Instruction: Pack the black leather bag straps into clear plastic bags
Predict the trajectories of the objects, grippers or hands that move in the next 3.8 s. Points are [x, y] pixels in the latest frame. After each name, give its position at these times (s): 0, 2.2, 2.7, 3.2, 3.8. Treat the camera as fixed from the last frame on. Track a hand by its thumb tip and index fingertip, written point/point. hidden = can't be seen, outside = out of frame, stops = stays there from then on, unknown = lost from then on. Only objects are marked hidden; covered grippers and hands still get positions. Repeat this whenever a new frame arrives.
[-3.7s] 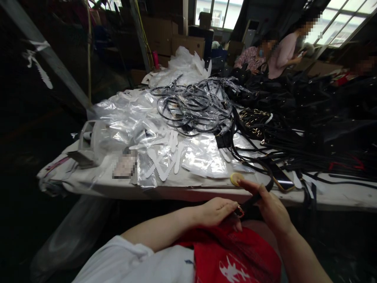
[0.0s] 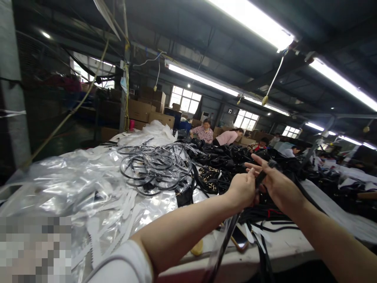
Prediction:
black leather strap: [259, 180] outside [208, 202] [165, 163] hidden
long clear plastic bag: [224, 240] [205, 268] [210, 185] [170, 171] hidden
left hand: [254, 168]/[265, 193] [184, 171]/[189, 187] [201, 161]/[203, 181] [173, 159]/[174, 150] outside

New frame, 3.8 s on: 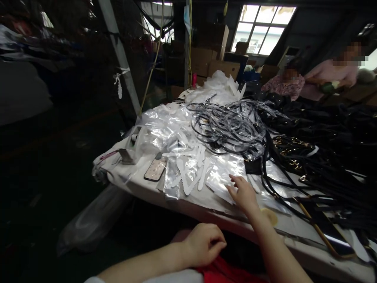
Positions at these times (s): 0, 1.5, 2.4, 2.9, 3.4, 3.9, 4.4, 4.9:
long clear plastic bag: hidden [238, 222] [209, 195] [269, 240] [252, 245] [258, 233] [264, 243] [263, 249]
left hand: [225, 247]/[226, 250] [278, 248]/[285, 268] [218, 126]/[231, 136] [270, 247]/[267, 260] [260, 238]/[258, 247] [261, 239]/[256, 246] [268, 248]/[262, 256] [263, 259]/[259, 270]
right hand: [227, 186]/[228, 180] [235, 248]/[226, 257] [229, 265]/[234, 282] [277, 246]/[263, 231] [266, 225]/[264, 215] [272, 235]/[265, 226] [266, 239]/[267, 241] [264, 239]/[269, 252]

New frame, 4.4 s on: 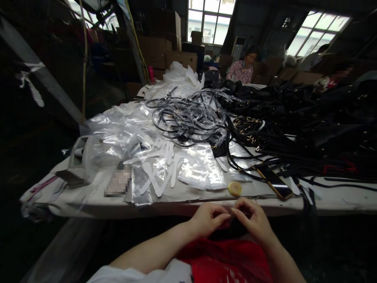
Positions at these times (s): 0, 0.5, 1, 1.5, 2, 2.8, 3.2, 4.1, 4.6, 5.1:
long clear plastic bag: [230, 214] [231, 219] [231, 223] [235, 216] [235, 217] [223, 213] [244, 239] [207, 239] [208, 232] [211, 228]
black leather strap: hidden hidden hidden hidden [248, 172] [246, 198] [250, 199] [215, 200] [219, 202] [216, 201]
left hand: [232, 217]/[230, 225] [231, 227]/[230, 238] [236, 229]/[233, 239] [234, 226]/[233, 235] [234, 219]/[232, 231] [233, 203]/[236, 212] [241, 241]/[244, 251] [204, 239]/[206, 250] [200, 232]/[204, 237] [203, 228]/[209, 229]
right hand: [231, 210]/[233, 211] [230, 210]/[234, 219] [232, 213]/[232, 218] [233, 224]/[233, 206] [270, 179]/[266, 177] [257, 224]/[246, 221] [258, 207]/[252, 203] [219, 199]/[216, 202] [213, 213]/[214, 207] [208, 216]/[209, 212]

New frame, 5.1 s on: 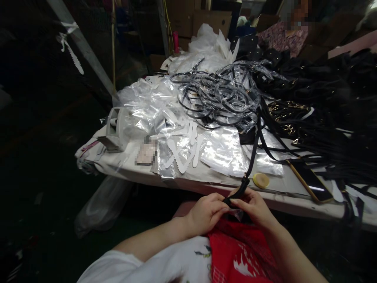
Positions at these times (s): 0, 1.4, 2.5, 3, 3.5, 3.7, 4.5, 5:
long clear plastic bag: [234, 213] [248, 203] [243, 205] [242, 205] [246, 212] [247, 220] [257, 203] [258, 201]
black leather strap: [242, 189] [272, 192] [323, 217] [327, 218] [328, 217] [323, 215] [298, 196] [299, 198]
left hand: [226, 210]/[231, 213] [249, 207]/[248, 213] [245, 210]/[239, 213] [243, 210]/[238, 214] [250, 214]/[253, 219] [254, 217]/[255, 228] [257, 197]/[261, 210] [261, 197]/[260, 209]
right hand: [232, 201]/[232, 197] [258, 192]/[249, 189] [349, 206]/[321, 209] unknown

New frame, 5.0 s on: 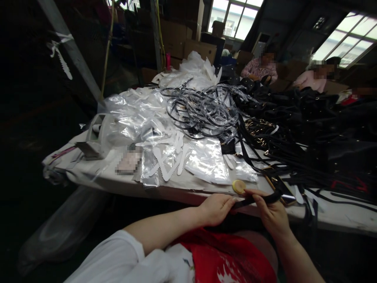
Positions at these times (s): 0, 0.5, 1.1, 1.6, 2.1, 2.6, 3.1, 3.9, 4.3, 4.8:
long clear plastic bag: [235, 204] [231, 208] [232, 203] [227, 201] [225, 209] [226, 211] [227, 203] [233, 205] [236, 197] [258, 187]
black leather strap: [265, 199] [254, 202] [249, 191] [245, 192] [240, 193] [243, 194] [239, 186] [259, 194] [250, 192] [284, 174]
left hand: [236, 200]/[237, 213] [232, 202]/[231, 216] [234, 196]/[235, 215] [227, 196]/[229, 212] [230, 194]/[230, 212] [230, 197]/[232, 213] [231, 197]/[232, 214] [236, 194]/[232, 209] [239, 184]/[235, 199] [261, 172]/[258, 189]
right hand: [253, 195]/[246, 192] [265, 186]/[254, 186] [243, 192]/[237, 190] [240, 193]/[238, 190] [246, 181]/[240, 182] [252, 179]/[245, 178] [235, 199]/[231, 192] [284, 174]/[270, 169] [260, 174]/[247, 166] [314, 146]/[292, 140]

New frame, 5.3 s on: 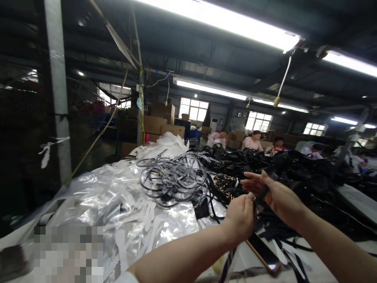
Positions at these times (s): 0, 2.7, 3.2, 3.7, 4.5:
long clear plastic bag: [231, 255] outside [235, 224] [184, 176] hidden
black leather strap: [261, 195] outside [229, 223] [177, 172] hidden
left hand: [250, 192]/[256, 210] [185, 184]/[179, 195] [225, 214]/[222, 213] [195, 187]/[196, 178] outside

